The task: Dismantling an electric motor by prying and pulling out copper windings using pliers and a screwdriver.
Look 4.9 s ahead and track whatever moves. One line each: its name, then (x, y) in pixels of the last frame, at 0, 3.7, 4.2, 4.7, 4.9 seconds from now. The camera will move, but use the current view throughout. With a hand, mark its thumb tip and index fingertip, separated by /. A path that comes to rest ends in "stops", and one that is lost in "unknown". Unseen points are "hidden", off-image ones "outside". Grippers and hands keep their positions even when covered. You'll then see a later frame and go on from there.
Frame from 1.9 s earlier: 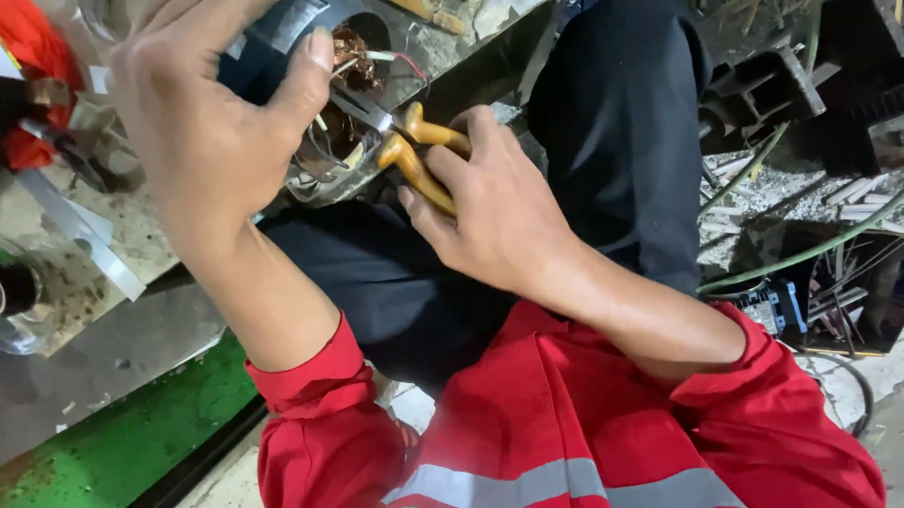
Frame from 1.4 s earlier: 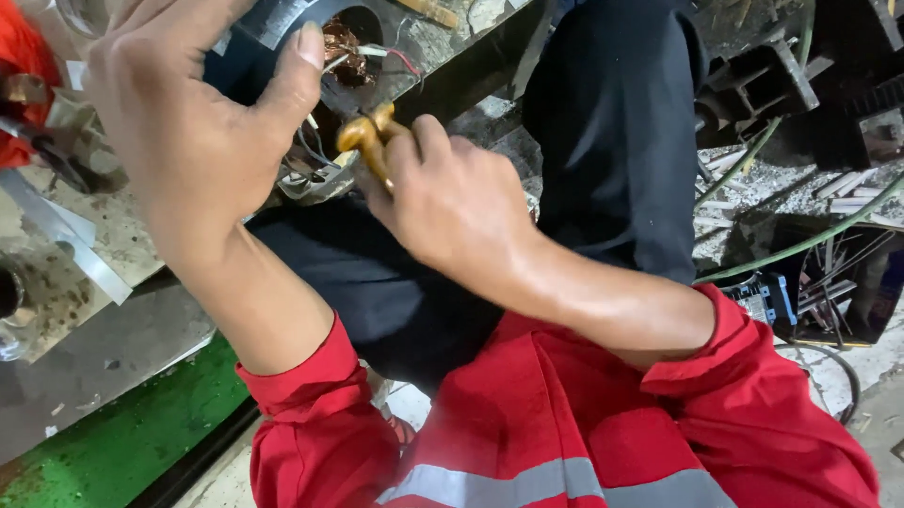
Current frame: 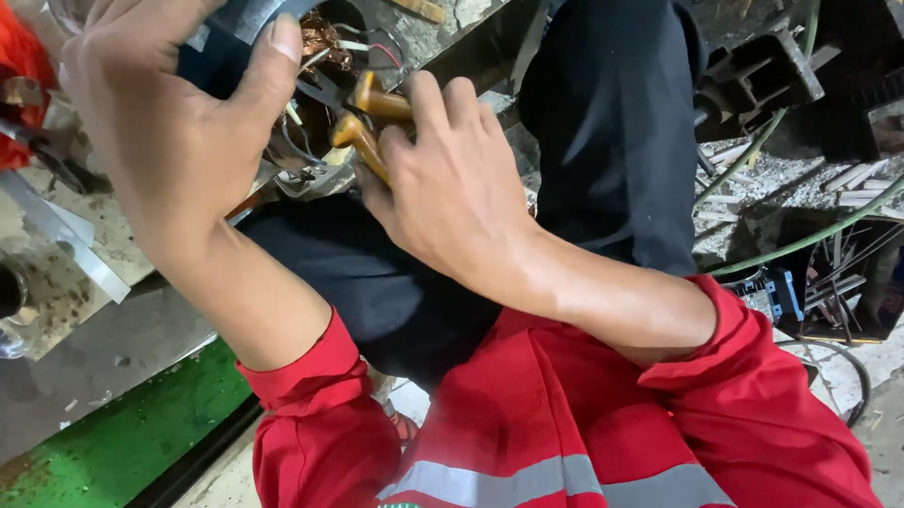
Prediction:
yellow-handled long-nose pliers: (356, 113) (392, 124) (378, 126) (433, 135) (448, 137)
right hand: (364, 171)/(413, 151) (407, 155)/(443, 190) (406, 157)/(428, 187) (449, 190)/(487, 171) (459, 188)/(492, 174)

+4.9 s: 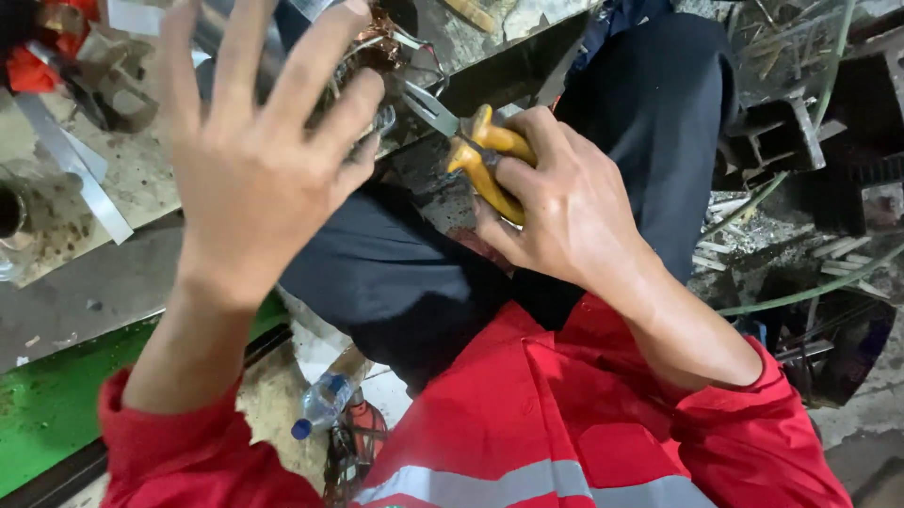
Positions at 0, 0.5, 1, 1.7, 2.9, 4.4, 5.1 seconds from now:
yellow-handled long-nose pliers: (475, 144) (457, 117) (437, 115) (436, 116) (494, 155) (481, 143) (424, 115)
left hand: (394, 80)/(356, 54) (339, 59)/(331, 109) (348, 64)/(333, 100) (360, 69)/(355, 38) (368, 40)/(353, 34) (367, 91)/(350, 53) (312, 101)/(333, 66)
right hand: (476, 194)/(510, 186) (472, 190)/(506, 142) (451, 172)/(488, 139) (444, 146)/(455, 175) (499, 210)/(518, 208) (486, 185)/(516, 181) (428, 171)/(457, 153)

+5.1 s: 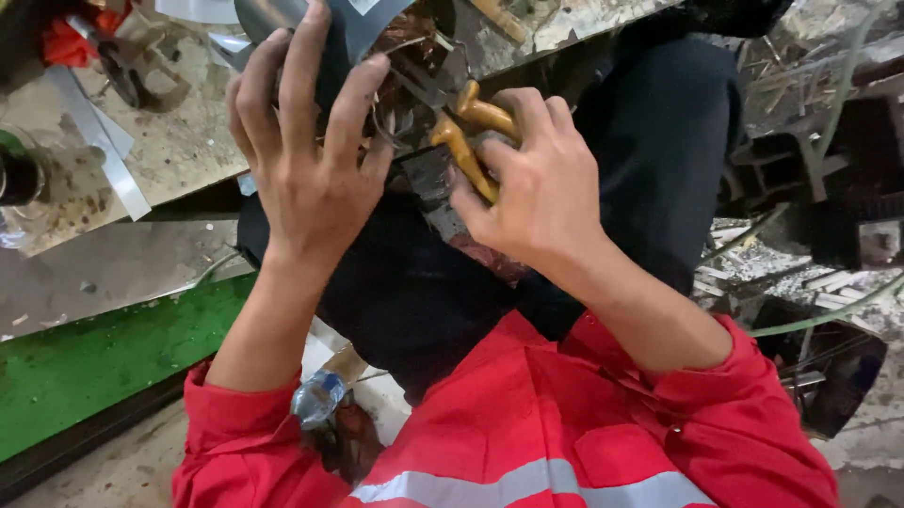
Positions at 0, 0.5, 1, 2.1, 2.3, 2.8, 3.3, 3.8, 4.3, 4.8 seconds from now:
blue-grey cylindrical motor housing: (346, 42) (343, 10) (335, 9) (345, 30) (346, 33) (349, 44) (347, 39) (351, 40) (350, 41) (360, 42)
yellow-handled long-nose pliers: (455, 119) (437, 104) (418, 104) (405, 76) (413, 69) (410, 103) (416, 82) (416, 107) (403, 98) (421, 83)
left hand: (350, 95)/(377, 63) outside outside unknown
right hand: (453, 172)/(481, 157) (432, 140)/(471, 136) (420, 126)/(440, 150) (414, 94)/(433, 154) (430, 80)/(434, 137) (395, 150)/(438, 142) (431, 83)/(438, 147) (403, 165)/(435, 150) (395, 145)/(432, 143) (429, 87)/(450, 155)

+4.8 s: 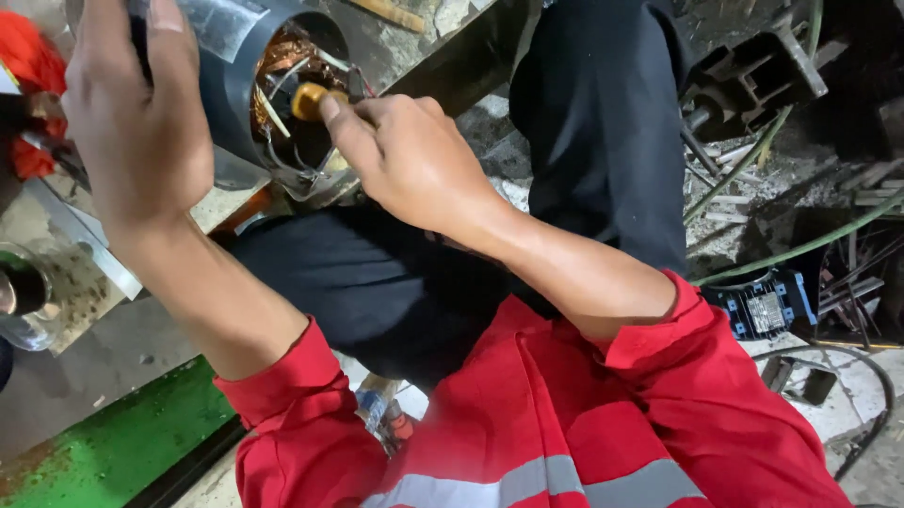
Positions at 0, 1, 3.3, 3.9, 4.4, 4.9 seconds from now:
blue-grey cylindrical motor housing: (247, 78) (243, 70) (247, 30) (212, 44) (243, 47) (272, 49)
yellow-handled long-nose pliers: (311, 102) (322, 113) hidden outside stops
bundle of copper windings: hidden hidden hidden (223, 113) (283, 154) (357, 194)
left hand: (154, 10)/outside (153, 11)/outside (238, 93)/(215, 68) (223, 117)/(244, 91) (283, 176)/(274, 167) (338, 208)/(338, 225)
right hand: (329, 101)/(377, 162) (343, 156)/(365, 151) unknown

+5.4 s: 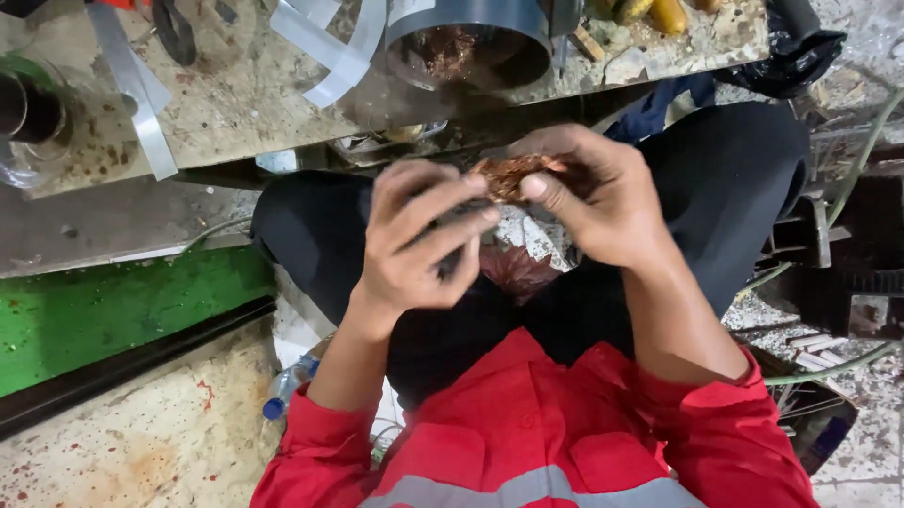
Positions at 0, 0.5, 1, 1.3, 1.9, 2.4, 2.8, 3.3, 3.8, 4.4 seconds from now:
bundle of copper windings: (516, 176) (531, 176) (536, 177) (529, 174) (517, 173) (518, 168) (511, 188) (504, 180) (491, 195) (453, 186)
left hand: (469, 213)/(483, 209) (469, 93)/(416, 79) (466, 99)/(458, 95) (460, 103)/(445, 90) (477, 77)/(469, 65) (459, 132)/(457, 103) (490, 200)/(494, 165) (483, 189)/(485, 150) (480, 196)/(443, 149) (457, 186)/(444, 159)
right hand: (522, 181)/(516, 153) (528, 172)/(529, 157) (527, 177)/(530, 161) (530, 177)/(533, 157) (515, 177)/(519, 157) (548, 156)/(540, 144) (564, 167)/(546, 152) (552, 152)/(541, 128) (545, 151)/(546, 157) (508, 170)/(507, 182)

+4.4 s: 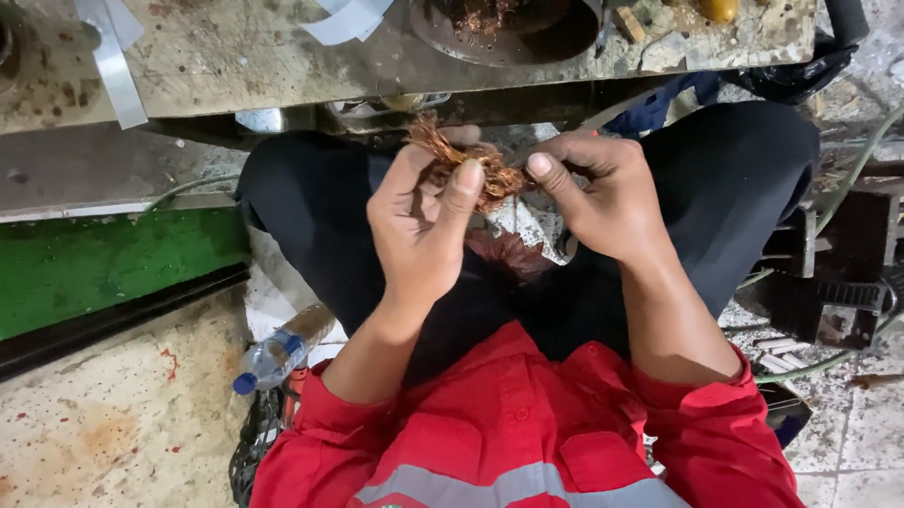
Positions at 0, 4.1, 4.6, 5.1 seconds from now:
blue-grey cylindrical motor housing: (506, 17) outside outside outside
bundle of copper windings: (469, 167) outside stops
right hand: (528, 155)/(525, 168) (527, 68)/(549, 37) outside (579, 50)/(622, 4)

